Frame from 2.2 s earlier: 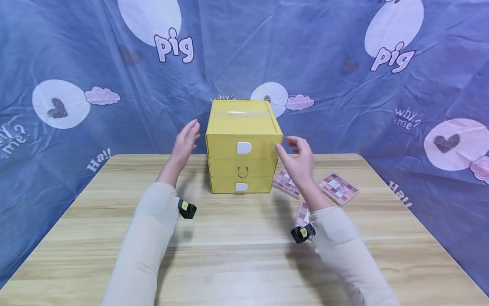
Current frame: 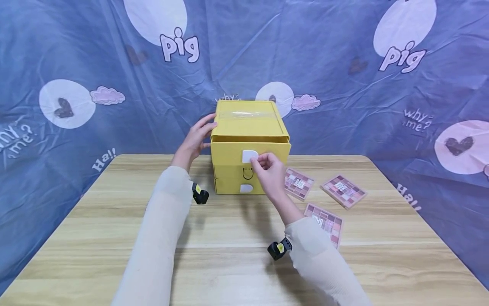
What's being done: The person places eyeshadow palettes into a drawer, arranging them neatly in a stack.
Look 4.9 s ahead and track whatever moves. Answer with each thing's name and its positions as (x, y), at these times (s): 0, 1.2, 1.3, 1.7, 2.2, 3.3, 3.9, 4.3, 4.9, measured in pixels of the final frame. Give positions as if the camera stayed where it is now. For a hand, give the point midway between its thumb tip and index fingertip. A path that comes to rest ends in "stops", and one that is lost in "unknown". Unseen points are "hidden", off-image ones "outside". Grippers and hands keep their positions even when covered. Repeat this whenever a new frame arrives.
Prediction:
yellow drawer with white handle: (251, 153) (251, 161) (252, 161) (252, 164) (253, 167) stops
right hand: (258, 161) (260, 179) (260, 181) (262, 186) (263, 191) (263, 198) (285, 199) (308, 197) (323, 210)

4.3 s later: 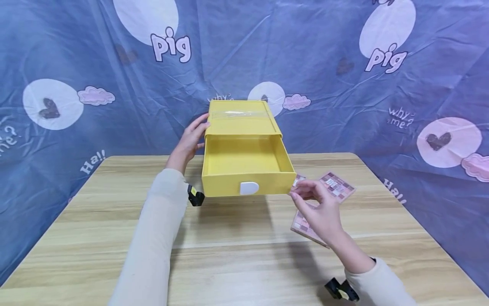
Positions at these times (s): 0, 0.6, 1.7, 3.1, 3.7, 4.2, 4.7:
pink eyeshadow palette: (310, 225) (310, 225) (310, 221) (310, 202) (315, 179) (318, 163) (318, 149)
right hand: (301, 192) (315, 205) (323, 224) (326, 207) (330, 190) (337, 169) (339, 152)

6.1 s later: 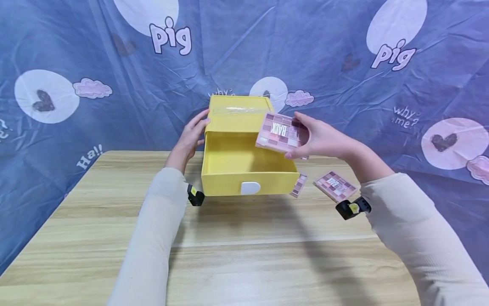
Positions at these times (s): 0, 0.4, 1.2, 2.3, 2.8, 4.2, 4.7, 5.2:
pink eyeshadow palette: (280, 134) (262, 140) (244, 149) (233, 154) (231, 160) (228, 165) stops
right hand: (296, 132) (274, 138) (256, 147) (244, 155) (242, 159) (236, 156) (251, 134) (285, 108)

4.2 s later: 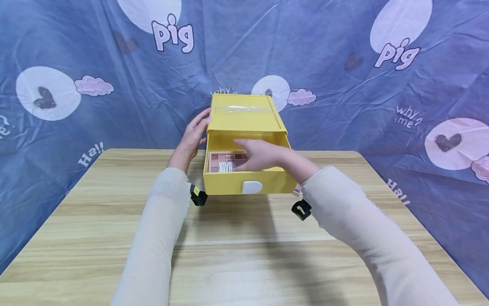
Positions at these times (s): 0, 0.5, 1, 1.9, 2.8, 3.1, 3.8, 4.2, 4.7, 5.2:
pink eyeshadow palette: (297, 189) (297, 189) (297, 189) (297, 189) (297, 189) (297, 189) (299, 180) (299, 181) (301, 178) (300, 170)
right hand: (238, 155) (254, 132) (288, 106) (312, 136) (309, 173) (306, 184) (302, 189) (302, 188) (307, 181) (314, 174)

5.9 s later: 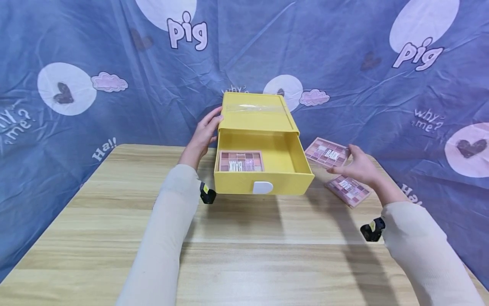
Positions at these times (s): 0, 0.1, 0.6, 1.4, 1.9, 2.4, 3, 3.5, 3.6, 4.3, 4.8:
pink eyeshadow palette: (327, 153) (327, 150) (329, 135) (325, 125) (303, 129) (279, 137) (264, 146) (255, 152) (254, 152) (244, 156) (243, 158)
right hand: (348, 156) (350, 153) (353, 138) (350, 125) (327, 128) (301, 135) (286, 144) (276, 149) (274, 150) (263, 154) (262, 157)

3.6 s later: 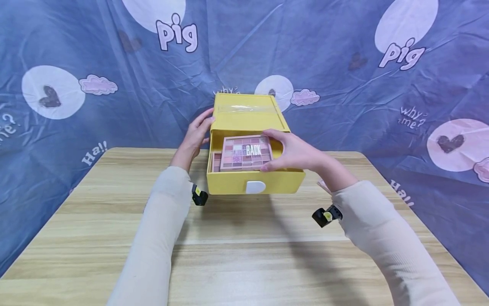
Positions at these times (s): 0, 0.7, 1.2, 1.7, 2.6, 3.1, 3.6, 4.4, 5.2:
pink eyeshadow palette: (246, 153) (237, 156) (236, 159) stops
right hand: (266, 151) (255, 154) (254, 158) (253, 162) (282, 133) (326, 135) (353, 160) (357, 189) unknown

